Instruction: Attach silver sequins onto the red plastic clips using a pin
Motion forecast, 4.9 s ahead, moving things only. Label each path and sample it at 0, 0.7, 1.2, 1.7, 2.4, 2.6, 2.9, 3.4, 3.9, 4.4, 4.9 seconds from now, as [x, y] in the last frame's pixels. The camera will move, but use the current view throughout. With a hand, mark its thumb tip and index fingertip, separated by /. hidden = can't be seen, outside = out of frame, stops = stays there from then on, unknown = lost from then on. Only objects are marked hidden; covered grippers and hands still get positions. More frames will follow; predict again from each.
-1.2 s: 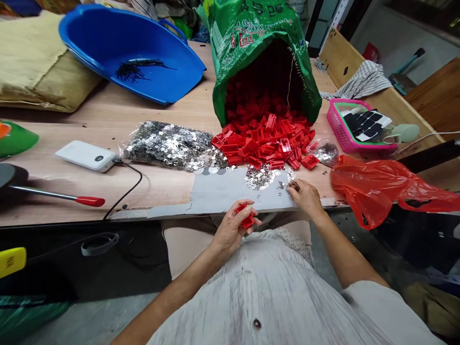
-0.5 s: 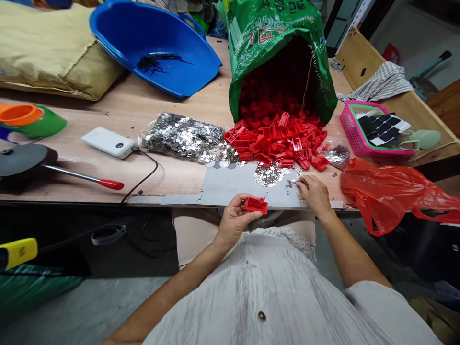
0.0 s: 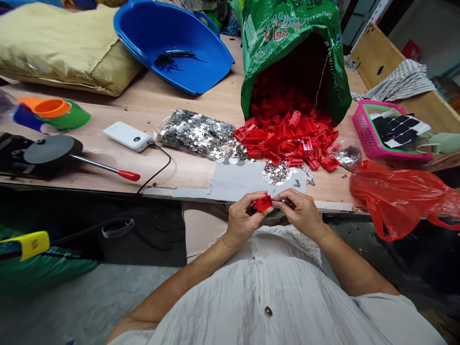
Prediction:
red plastic clip: [263, 203] [260, 207] [262, 215] [262, 211] [259, 207] [259, 203] [260, 199] [262, 202] [253, 194] stops
yellow-handled pin tool: [285, 201] [284, 200] [281, 208] [289, 201] [299, 170] [300, 175] [287, 197] [282, 203] [274, 198] [269, 199] [263, 198]
left hand: [271, 210]/[266, 197] [269, 212]/[264, 200] [270, 224]/[269, 210] [268, 221]/[263, 207] [267, 214]/[261, 203] [266, 211]/[259, 200] [265, 205]/[261, 193] [265, 206]/[265, 186] [261, 202]/[260, 190] [261, 202]/[265, 189] [261, 201]/[264, 191]
right hand: [277, 202]/[275, 203] [270, 204]/[274, 201] [270, 214]/[275, 207] [278, 204]/[278, 199] [295, 172]/[294, 171] [291, 178]/[290, 179] [274, 198]/[274, 200] [271, 211]/[270, 206] [273, 202]/[265, 196] [270, 201]/[263, 199] [267, 202]/[261, 202]

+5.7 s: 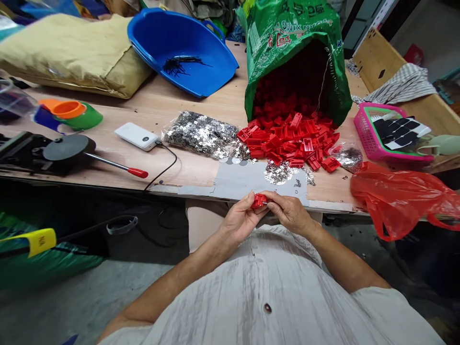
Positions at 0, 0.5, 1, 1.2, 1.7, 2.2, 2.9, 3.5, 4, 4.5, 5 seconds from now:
red plastic clip: [259, 201] [259, 202] [255, 213] hidden hidden hidden hidden hidden hidden hidden hidden
red plastic clip: hidden hidden hidden hidden [277, 169] [267, 198] [266, 199] [269, 193] [293, 185] [294, 187] [292, 193]
yellow-handled pin tool: hidden hidden hidden hidden [294, 167] [310, 176] [308, 177] [306, 178] [311, 175] [312, 174] [308, 177]
left hand: [255, 190]/[258, 196] [255, 192]/[255, 200] [254, 211]/[254, 210] [255, 210]/[253, 208] [266, 202]/[265, 192] [269, 203]/[267, 195] [269, 202]/[265, 193] [273, 192]/[271, 183] [301, 172]/[293, 179] [300, 176]/[295, 180] [300, 182]/[294, 186]
right hand: [268, 205]/[258, 194] [268, 202]/[258, 199] [284, 168]/[285, 165] [278, 161]/[281, 157] [282, 170]/[282, 172] [303, 176]/[301, 176] [303, 183]/[298, 181] [300, 179]/[296, 177] [300, 177]/[298, 169] [303, 173]/[305, 179] [304, 180]/[304, 184]

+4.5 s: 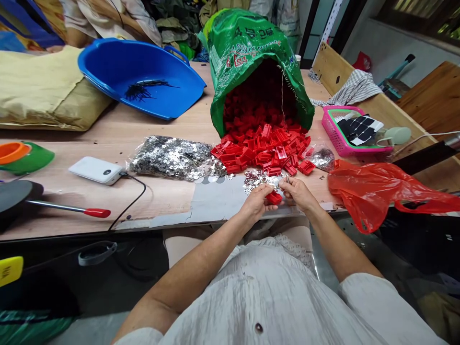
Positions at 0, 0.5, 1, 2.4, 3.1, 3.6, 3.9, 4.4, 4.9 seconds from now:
red plastic clip: [273, 198] [272, 204] [263, 206] [247, 213] [249, 230] [234, 220] [232, 220] [231, 219] [235, 212]
yellow-handled pin tool: [288, 182] [287, 185] [287, 188] [275, 206] [266, 220] [265, 194] [264, 194] [262, 194] [260, 194]
left hand: [276, 186]/[273, 191] [279, 191]/[274, 196] [268, 199]/[264, 196] [253, 219]/[250, 207] [255, 239]/[253, 225] [236, 226]/[234, 214] [234, 224]/[232, 213] [234, 223]/[231, 212] [242, 216]/[236, 205]
right hand: [279, 182]/[283, 187] [283, 188]/[285, 192] [283, 192]/[283, 192] [260, 208]/[260, 206] [257, 230]/[262, 222] [259, 196]/[258, 196] [255, 195]/[256, 195] [255, 194]/[252, 196] [251, 201]/[247, 199]

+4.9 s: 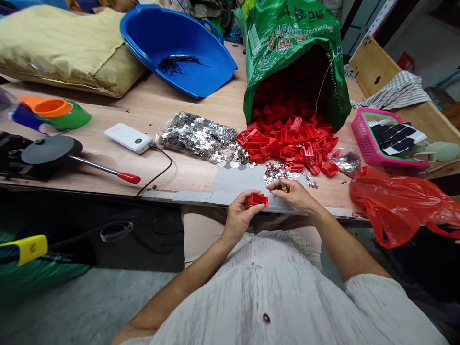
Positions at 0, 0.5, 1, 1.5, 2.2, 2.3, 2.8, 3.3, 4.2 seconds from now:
yellow-handled pin tool: [283, 187] [285, 193] [282, 201] [285, 198] [275, 203] [274, 204] [266, 203] hidden hidden
left hand: [265, 205]/[259, 194] [262, 199]/[259, 183] [265, 199]/[262, 184] [266, 204]/[263, 189] [264, 206]/[268, 194] [264, 206]/[268, 195] [264, 206]/[267, 197] [258, 196]/[253, 197] [253, 195]/[252, 201]
right hand: [273, 192]/[269, 190] [273, 195]/[267, 196] [274, 202]/[269, 205] [275, 204]/[272, 197] [274, 205]/[268, 204] [274, 205]/[268, 204] [271, 205]/[266, 206] [274, 206]/[265, 195] [273, 200]/[272, 207]

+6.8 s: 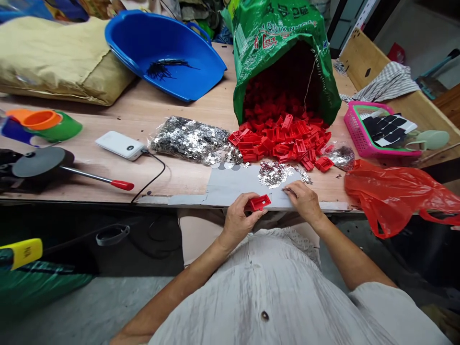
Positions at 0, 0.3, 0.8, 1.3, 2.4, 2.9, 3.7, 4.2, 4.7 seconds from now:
red plastic clip: [259, 202] [259, 200] [259, 206] [260, 213] [264, 208] [264, 211] [261, 211] [259, 206] [260, 202]
yellow-handled pin tool: [289, 191] [296, 190] [288, 195] hidden [284, 199] [283, 205] [297, 177] [289, 186] [281, 195]
small silver metal piece: hidden [288, 191] [271, 196] hidden hidden hidden hidden hidden hidden
left hand: [264, 213]/[258, 198] [263, 206]/[260, 188] [256, 199]/[264, 197] [260, 205]/[266, 207] [263, 200]/[271, 196] [268, 216]/[271, 205] [261, 216]/[261, 201] [263, 211]/[260, 196] [268, 209]/[265, 197]
right hand: [287, 191]/[284, 190] [290, 191]/[287, 187] [275, 197]/[275, 196] [271, 206]/[263, 207] [270, 204]/[278, 202] [271, 208]/[274, 203] [288, 183]/[287, 181] [288, 177]/[288, 178] [268, 197]/[269, 193]

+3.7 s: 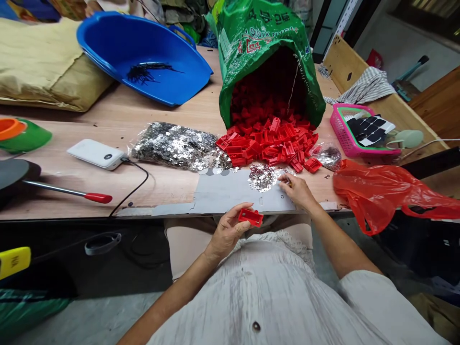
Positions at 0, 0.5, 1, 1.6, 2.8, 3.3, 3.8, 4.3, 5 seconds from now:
red plastic clip: [251, 218] [249, 213] [250, 208] [248, 207] [245, 204] [245, 208] [243, 203] stops
yellow-handled pin tool: [287, 180] [279, 189] [271, 199] [274, 197] [263, 208] [264, 211] [265, 202] [258, 205] [251, 205]
left hand: [251, 223]/[251, 206] [253, 217]/[250, 201] [259, 214]/[255, 203] [256, 214]/[250, 200] [249, 209]/[248, 190] [246, 209]/[249, 191] [249, 211]/[247, 197] stops
right hand: [278, 186]/[277, 184] [278, 180]/[279, 181] [259, 202]/[259, 198] [263, 201]/[261, 200] [258, 210]/[248, 210] [257, 214]/[252, 216] [262, 206]/[252, 198] [258, 207]/[252, 206] [254, 208]/[250, 208]

